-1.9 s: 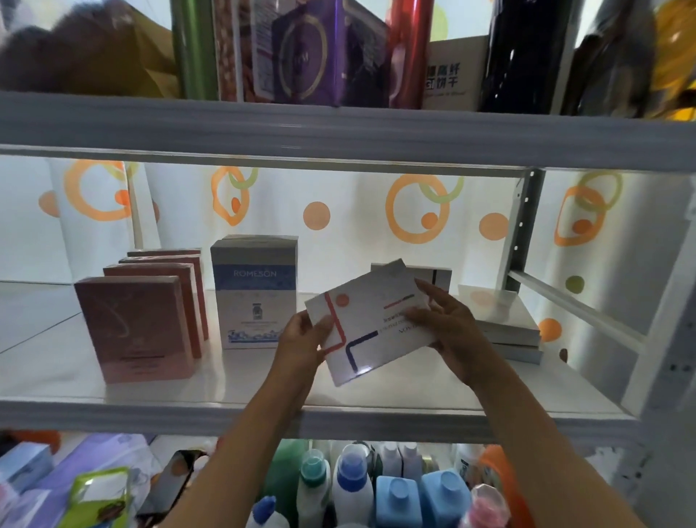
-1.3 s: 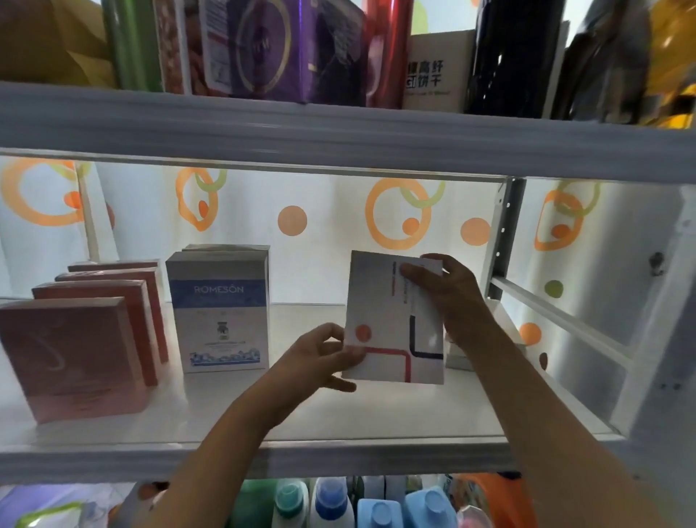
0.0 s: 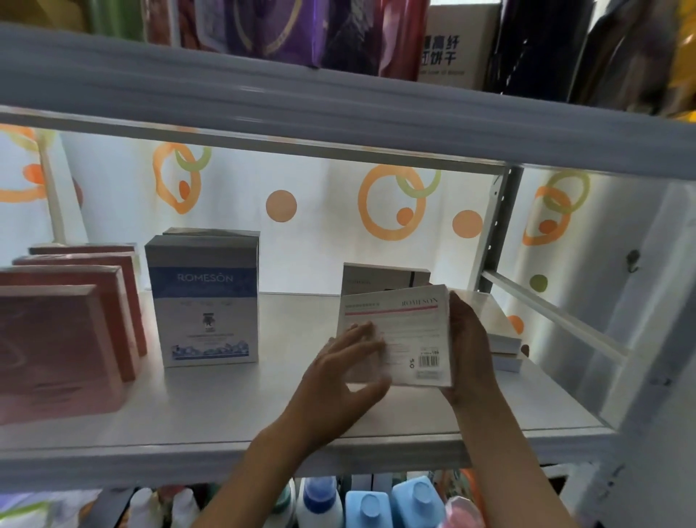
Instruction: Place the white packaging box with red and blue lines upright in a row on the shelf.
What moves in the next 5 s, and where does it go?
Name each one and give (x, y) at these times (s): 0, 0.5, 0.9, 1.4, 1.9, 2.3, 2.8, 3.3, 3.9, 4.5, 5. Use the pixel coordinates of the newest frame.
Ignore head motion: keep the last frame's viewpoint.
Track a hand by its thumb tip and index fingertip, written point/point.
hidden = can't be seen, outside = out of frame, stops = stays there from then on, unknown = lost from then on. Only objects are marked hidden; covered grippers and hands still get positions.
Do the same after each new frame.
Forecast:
white box with red and blue lines: (397, 335) (371, 344) (381, 314) (385, 305) stops
pale gray Kangaroo Mommy box: (492, 320) (492, 320) (492, 320) (492, 320) (492, 320) (492, 320) (492, 320) (508, 329) (521, 298) (402, 326) (397, 331)
left hand: (393, 377)/(388, 336) (375, 350)/(374, 313) (346, 297)/(340, 293) (347, 296)/(340, 281) (357, 311)/(338, 285) (352, 317)/(335, 293) (422, 333)/(426, 327) (476, 372)/(473, 343) (467, 349)/(458, 314) (361, 357)/(362, 326) (361, 366)/(358, 327)
right hand: (449, 295)/(414, 295) (380, 323)/(397, 301) (419, 302)/(433, 281) (419, 302)/(435, 277) (420, 305)/(441, 282) (423, 310)/(439, 288) (483, 313)/(518, 316) (518, 342)/(526, 354) (523, 348)/(546, 330) (409, 367)/(412, 347) (408, 371)/(411, 348)

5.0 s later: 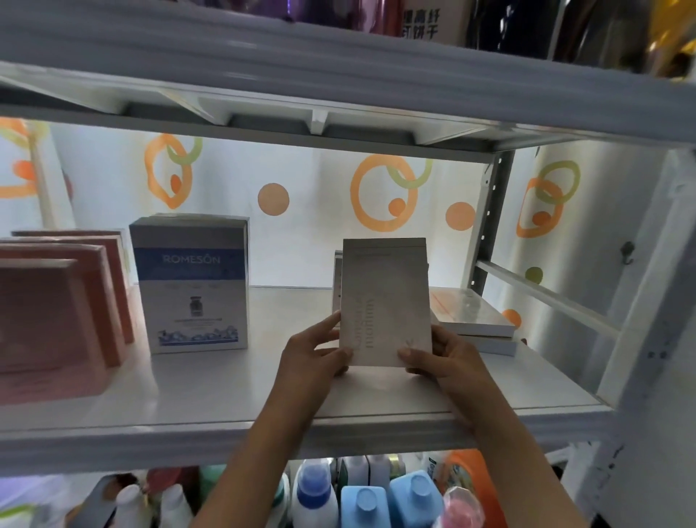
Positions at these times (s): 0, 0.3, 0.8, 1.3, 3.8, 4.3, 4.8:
pale gray Kangaroo Mommy box: (385, 302) (392, 295) (358, 301) (367, 316) (625, 334) (576, 357) (556, 319)
left hand: (351, 345)/(348, 306) (347, 326)/(340, 295) (336, 222)/(317, 197) (343, 239)/(312, 204) (495, 356)/(487, 334) (458, 258)/(455, 243) (490, 357)/(485, 328)
right hand: (399, 351)/(403, 329) (399, 342)/(401, 322) (402, 302)/(424, 257) (400, 335)/(399, 321) (557, 320)/(523, 335) (516, 353)/(512, 313) (537, 335)/(526, 332)

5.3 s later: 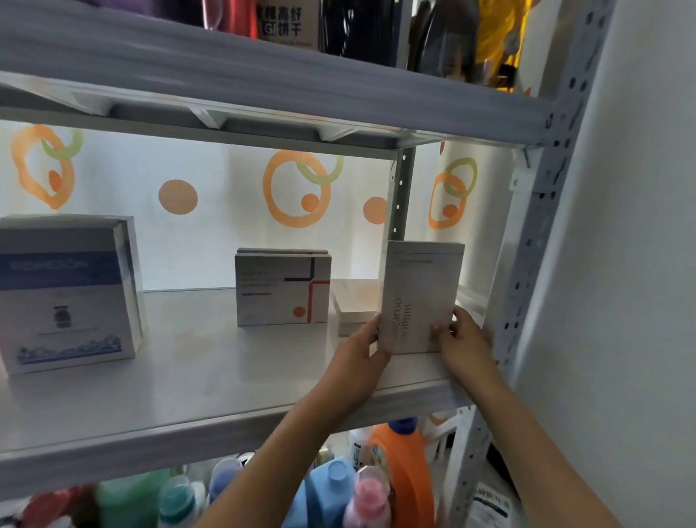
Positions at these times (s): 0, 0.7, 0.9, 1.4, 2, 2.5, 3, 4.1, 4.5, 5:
white box with red and blue lines: (283, 290) (283, 290) (283, 290) (283, 290) (283, 290) (283, 290) (283, 290) (275, 337) (276, 313) (281, 282)
white box with red and blue lines: (358, 298) (358, 298) (358, 298) (374, 295) (361, 213) (323, 243) (266, 253) (306, 267) (337, 262) (352, 255)
pale gray Kangaroo Mommy box: (420, 297) (424, 298) (425, 299) (442, 324) (453, 292) (409, 276) (385, 312) (360, 320) stops
left hand: (393, 342)/(392, 309) (389, 344)/(382, 310) (363, 328)/(371, 308) (358, 313)/(367, 309) (333, 233)/(332, 238) (296, 270)/(299, 267) (254, 290)/(259, 283) (268, 361)/(266, 321) (256, 326)/(257, 306) (255, 272)/(250, 254)
right hand: (437, 318)/(437, 302) (433, 319)/(441, 315) (415, 341)/(437, 324) (387, 342)/(424, 327) (378, 306)/(473, 291) (365, 285)/(436, 265) (340, 302)/(403, 294) (353, 282)/(361, 263) (385, 268)/(385, 256) (396, 266)/(393, 262)

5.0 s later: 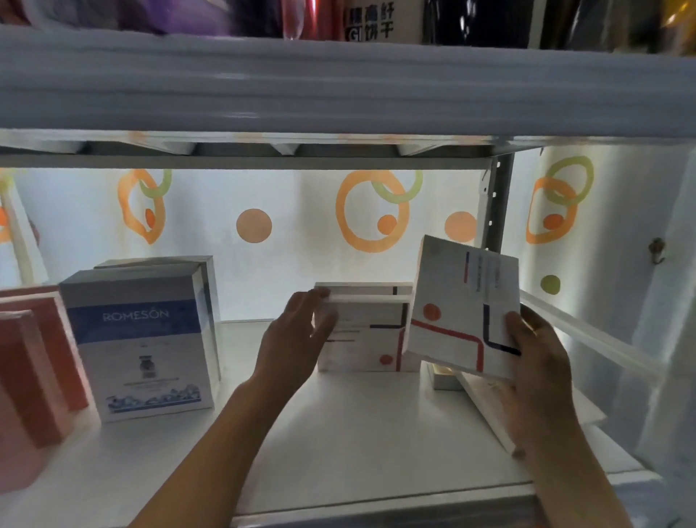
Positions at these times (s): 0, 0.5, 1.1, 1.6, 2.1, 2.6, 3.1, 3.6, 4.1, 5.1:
white box with red and blue lines: (367, 333) (358, 331) (363, 305) stops
white box with red and blue lines: (464, 308) (457, 315) (445, 321) (398, 366) (357, 356) (358, 394) (376, 394) (372, 375) (364, 356) (370, 347)
left hand: (335, 314)/(328, 291) (332, 316)/(310, 285) (323, 317)/(318, 314) (322, 337)/(312, 306) (311, 379)/(297, 356) (357, 471)/(364, 449) (349, 486)/(361, 448) (362, 439)/(348, 410) (316, 371)/(318, 360) (333, 384)/(320, 354)
right hand: (512, 311)/(504, 302) (499, 319)/(501, 309) (489, 323)/(491, 305) (431, 316)/(428, 303) (377, 336)/(409, 311) (441, 358)/(385, 355) (475, 368)/(411, 359) (371, 404)/(419, 337) (402, 353)/(411, 336) (404, 366)/(425, 343)

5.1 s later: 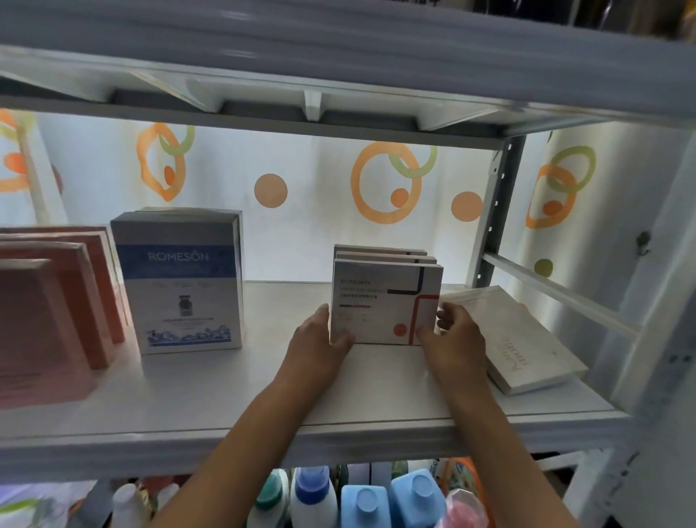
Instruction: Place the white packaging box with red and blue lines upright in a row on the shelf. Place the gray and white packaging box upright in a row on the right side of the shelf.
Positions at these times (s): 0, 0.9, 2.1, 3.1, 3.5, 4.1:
white box with red and blue lines: (386, 303) (405, 310) stops
pale gray Kangaroo Mommy box: (520, 340) (552, 338) outside (507, 312) (494, 314) hidden
gray-white and gold face mask box: hidden hidden (497, 326) (462, 236) (453, 261) (500, 313)
left hand: (352, 333)/(339, 307) (468, 345)/(478, 335) (522, 355)/(480, 319) (508, 282)/(461, 259) (501, 309)/(456, 290) (462, 345)/(458, 303)
right hand: (416, 319)/(436, 302) (490, 363)/(555, 334) (602, 376)/(615, 340) (471, 313)/(508, 318) (513, 289)/(493, 300) (548, 310)/(514, 302)

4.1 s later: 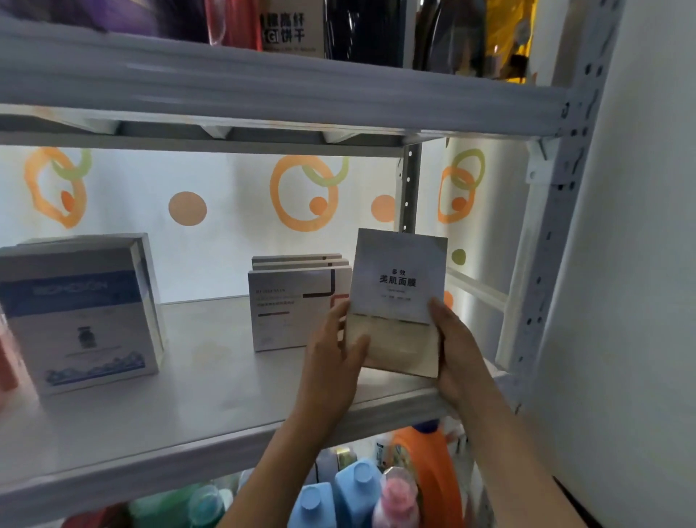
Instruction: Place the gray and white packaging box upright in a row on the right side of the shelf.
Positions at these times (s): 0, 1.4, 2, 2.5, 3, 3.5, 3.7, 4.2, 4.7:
pale gray Kangaroo Mommy box: hidden (370, 309) (370, 309) (370, 309) (370, 309) (370, 309) (386, 312) (425, 318) (403, 320)
gray-white and gold face mask box: (396, 303) (439, 314) (435, 321) (435, 327) (409, 299) (373, 301) (371, 303) (366, 300) (336, 296)
left hand: (365, 335)/(358, 299) (445, 399)/(428, 334) (400, 387)/(384, 351) (397, 392)/(385, 357) (441, 356)/(414, 319) (356, 332)/(349, 312) (348, 332)/(343, 310) (342, 333)/(337, 309) (319, 329)/(315, 310)
right hand: (433, 295)/(410, 291) (450, 313)/(403, 299) unknown

